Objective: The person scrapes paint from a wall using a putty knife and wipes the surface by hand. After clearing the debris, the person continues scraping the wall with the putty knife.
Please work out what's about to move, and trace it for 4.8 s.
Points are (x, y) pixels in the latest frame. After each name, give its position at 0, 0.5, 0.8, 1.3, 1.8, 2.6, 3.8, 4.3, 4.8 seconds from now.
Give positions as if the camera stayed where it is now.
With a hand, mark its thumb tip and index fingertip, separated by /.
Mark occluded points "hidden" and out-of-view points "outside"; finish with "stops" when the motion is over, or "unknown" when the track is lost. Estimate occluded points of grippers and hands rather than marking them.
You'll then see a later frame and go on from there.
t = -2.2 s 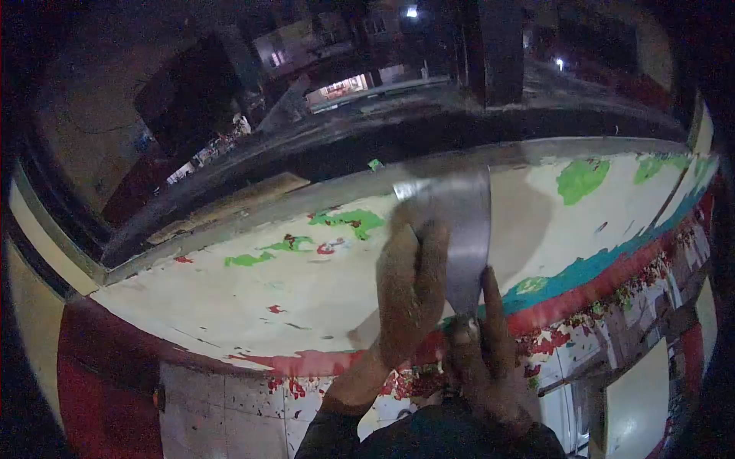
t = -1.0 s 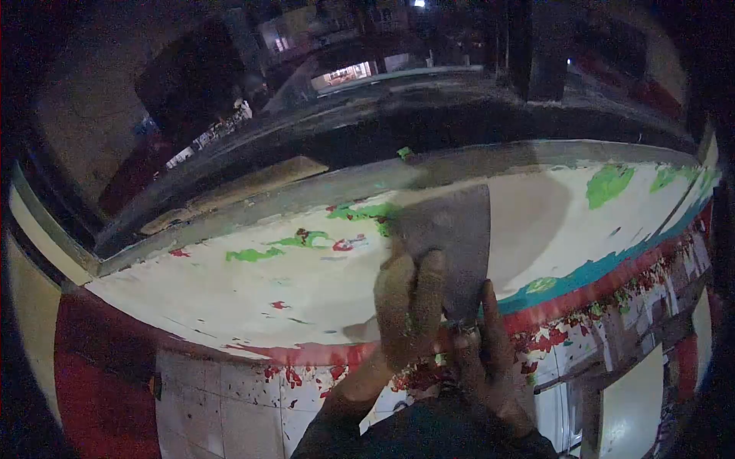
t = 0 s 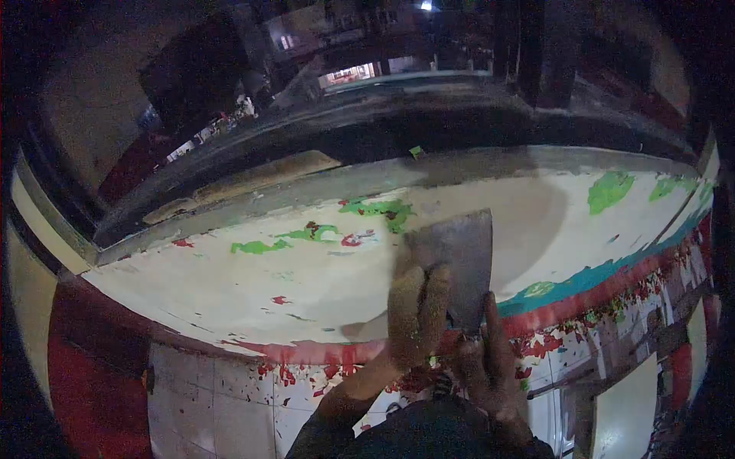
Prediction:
metal putty knife: (464, 283) (460, 286) (457, 284) (455, 283) (452, 280) (449, 290) (452, 279) (461, 274) (461, 271)
left hand: (441, 269)/(432, 280) (435, 271)/(432, 284) (422, 269)/(413, 281) (437, 275)/(427, 280) (428, 272)/(427, 282) (431, 280)/(425, 284) (425, 290)/(432, 266) (429, 281)/(434, 255) (437, 269)/(433, 267)
right hand: (473, 338)/(487, 294) (470, 344)/(480, 299) (461, 342)/(477, 299) (458, 345)/(470, 305) (450, 354)/(471, 306) (445, 358)/(470, 312) (439, 349)/(470, 303) (445, 345)/(471, 300) (453, 343)/(478, 298)

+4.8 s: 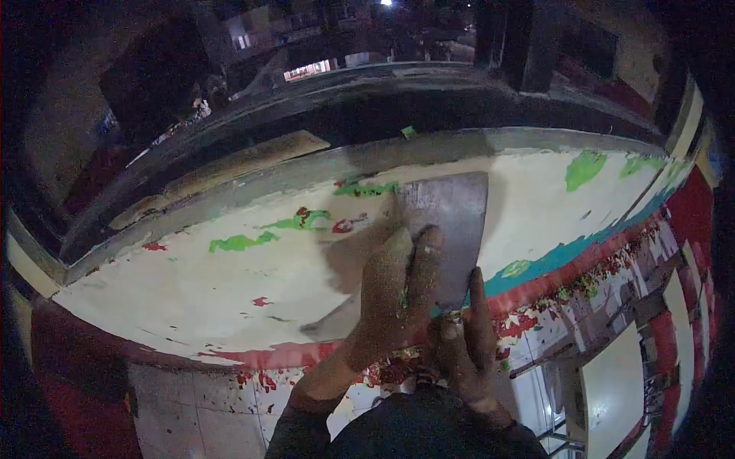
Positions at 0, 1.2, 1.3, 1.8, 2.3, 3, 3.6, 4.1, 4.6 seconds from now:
metal putty knife: (455, 250) (442, 253) (440, 245) (435, 245) (433, 246) (431, 251) (416, 240) (429, 253) (425, 241)
left hand: (433, 249)/(426, 248) (416, 255)/(414, 231) (422, 254)/(413, 233) (409, 267)/(401, 239) (409, 247)/(403, 242) (401, 242)/(398, 248) (382, 243)/(372, 223) (402, 262)/(401, 240) (399, 257)/(396, 230)
right hand: (454, 324)/(470, 277) (446, 327)/(471, 273) (444, 325)/(460, 274) (440, 324)/(467, 265) (440, 321)/(466, 266) (440, 327)/(464, 270) (423, 328)/(452, 265) (432, 333)/(448, 281) (425, 323)/(447, 269)

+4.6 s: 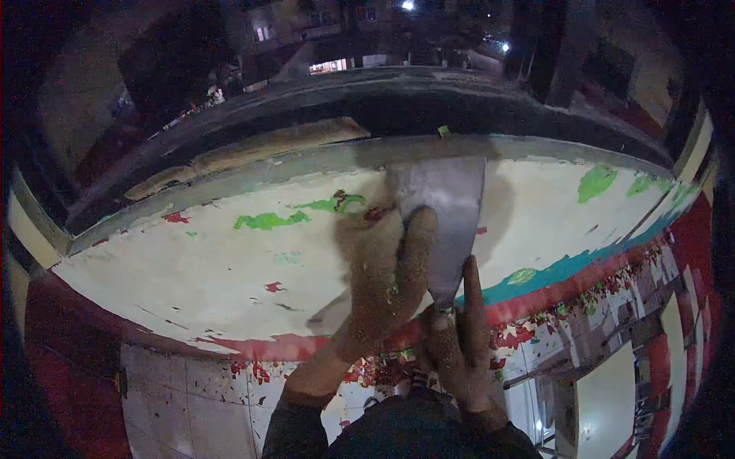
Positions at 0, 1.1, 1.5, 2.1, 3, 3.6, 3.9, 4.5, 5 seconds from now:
metal putty knife: (449, 235) (455, 246) (458, 250) (468, 245) (469, 250) (467, 231) (466, 234) (525, 263) (575, 288)
left hand: (423, 249)/(424, 222) (446, 247)/(436, 239) (437, 255)/(438, 213) (452, 243)/(439, 245) (456, 243)/(446, 232) (439, 241)/(446, 212) (447, 237)/(434, 241) (388, 204)/(362, 167) (424, 243)/(443, 195)
right hand: (445, 313)/(466, 265) (448, 321)/(465, 280) (448, 323)/(472, 276) (459, 324)/(473, 279) (462, 324)/(475, 286) (459, 315)/(479, 267) (462, 317)/(482, 267) (520, 323)/(544, 284) (564, 325)/(581, 303)

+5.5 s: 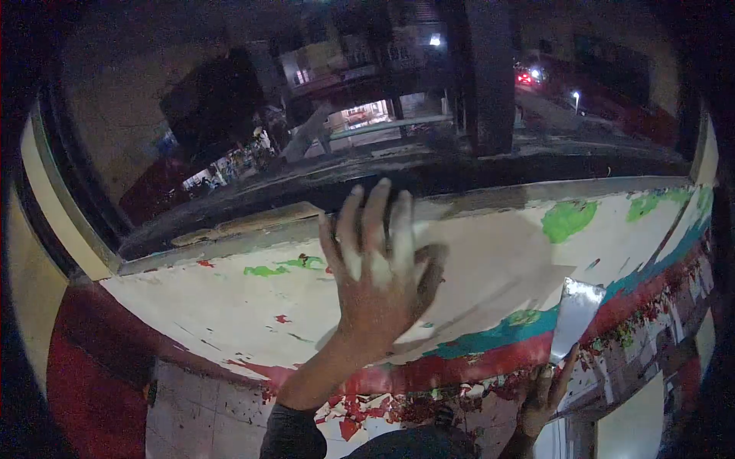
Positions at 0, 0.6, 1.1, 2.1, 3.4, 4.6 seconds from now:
metal putty knife: (571, 327) (579, 339) (542, 344) (493, 423) (529, 330) (498, 336)
left hand: (439, 250)/(416, 205) (513, 269)/(517, 211) (163, 294)/(151, 288) (277, 298)/(260, 274) (439, 325)/(447, 293) (426, 315)/(422, 285)
right hand: (550, 371)/(574, 348) (553, 380)/(576, 362) (517, 393)/(545, 366) outside/(505, 440) (508, 376)/(537, 348) (491, 372)/(508, 349)

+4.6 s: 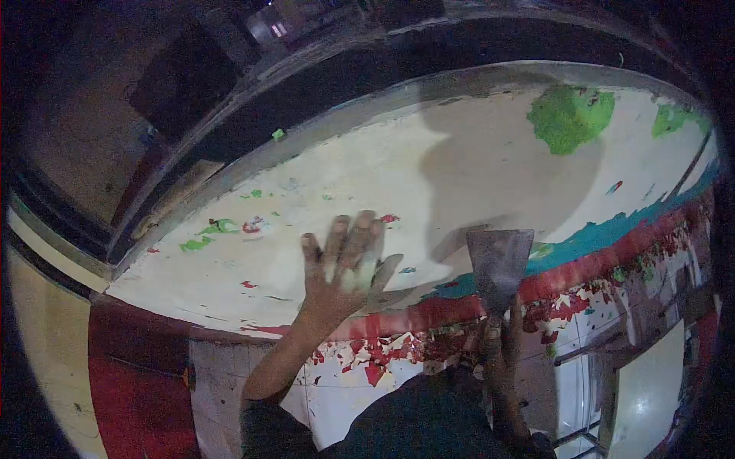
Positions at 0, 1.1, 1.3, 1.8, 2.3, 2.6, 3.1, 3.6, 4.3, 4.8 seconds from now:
metal putty knife: (498, 280) (437, 264) (433, 265) (429, 265) (421, 264) (420, 263) (426, 259) stops
left hand: (397, 262)/(383, 226) (386, 235)/(380, 217) (383, 236)/(384, 224) (380, 236)/(381, 226) (349, 224)/(373, 224) (353, 221)/(380, 227) (385, 257)/(386, 230) (374, 243)/(387, 230) stops
right hand: (490, 328)/(512, 296) (450, 318)/(452, 283) (435, 312)/(430, 290) (428, 288)/(425, 277) (419, 291)/(420, 281) (418, 287)/(419, 279) (417, 287)/(423, 265) (414, 287)/(425, 262) (414, 285)/(427, 256) (413, 288)/(421, 270)

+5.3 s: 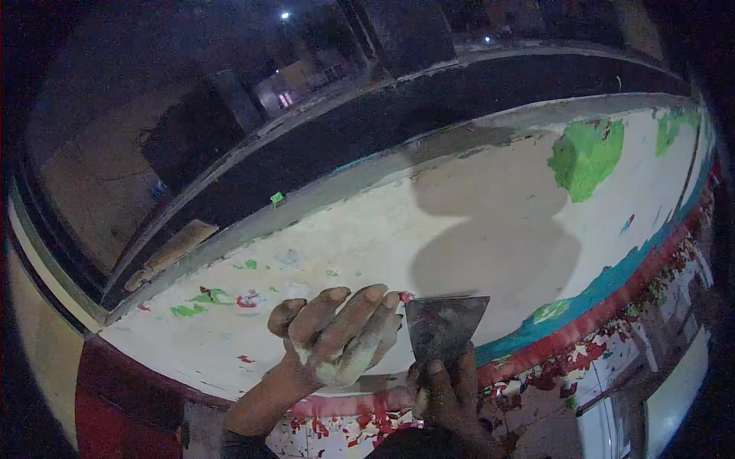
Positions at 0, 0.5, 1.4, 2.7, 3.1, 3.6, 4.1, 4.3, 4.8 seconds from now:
metal putty knife: (442, 335) (439, 336) (450, 355) (434, 331) (437, 330) (460, 333) (465, 343) (457, 341) (465, 344)
left hand: (387, 318)/(392, 301) (386, 318)/(400, 304) (382, 337)/(391, 329) (390, 315)/(397, 299) (390, 316)/(400, 298) (402, 321)/(404, 308) (386, 306)/(404, 295) (387, 316)/(411, 300) (361, 294)/(359, 278)
right hand: (430, 369)/(434, 341) (430, 359)/(430, 347) (431, 363)/(430, 346) (419, 355)/(433, 321) (422, 350)/(432, 325) (435, 354)/(453, 318) (459, 362)/(462, 350) (454, 363)/(455, 356) (459, 368)/(461, 357)

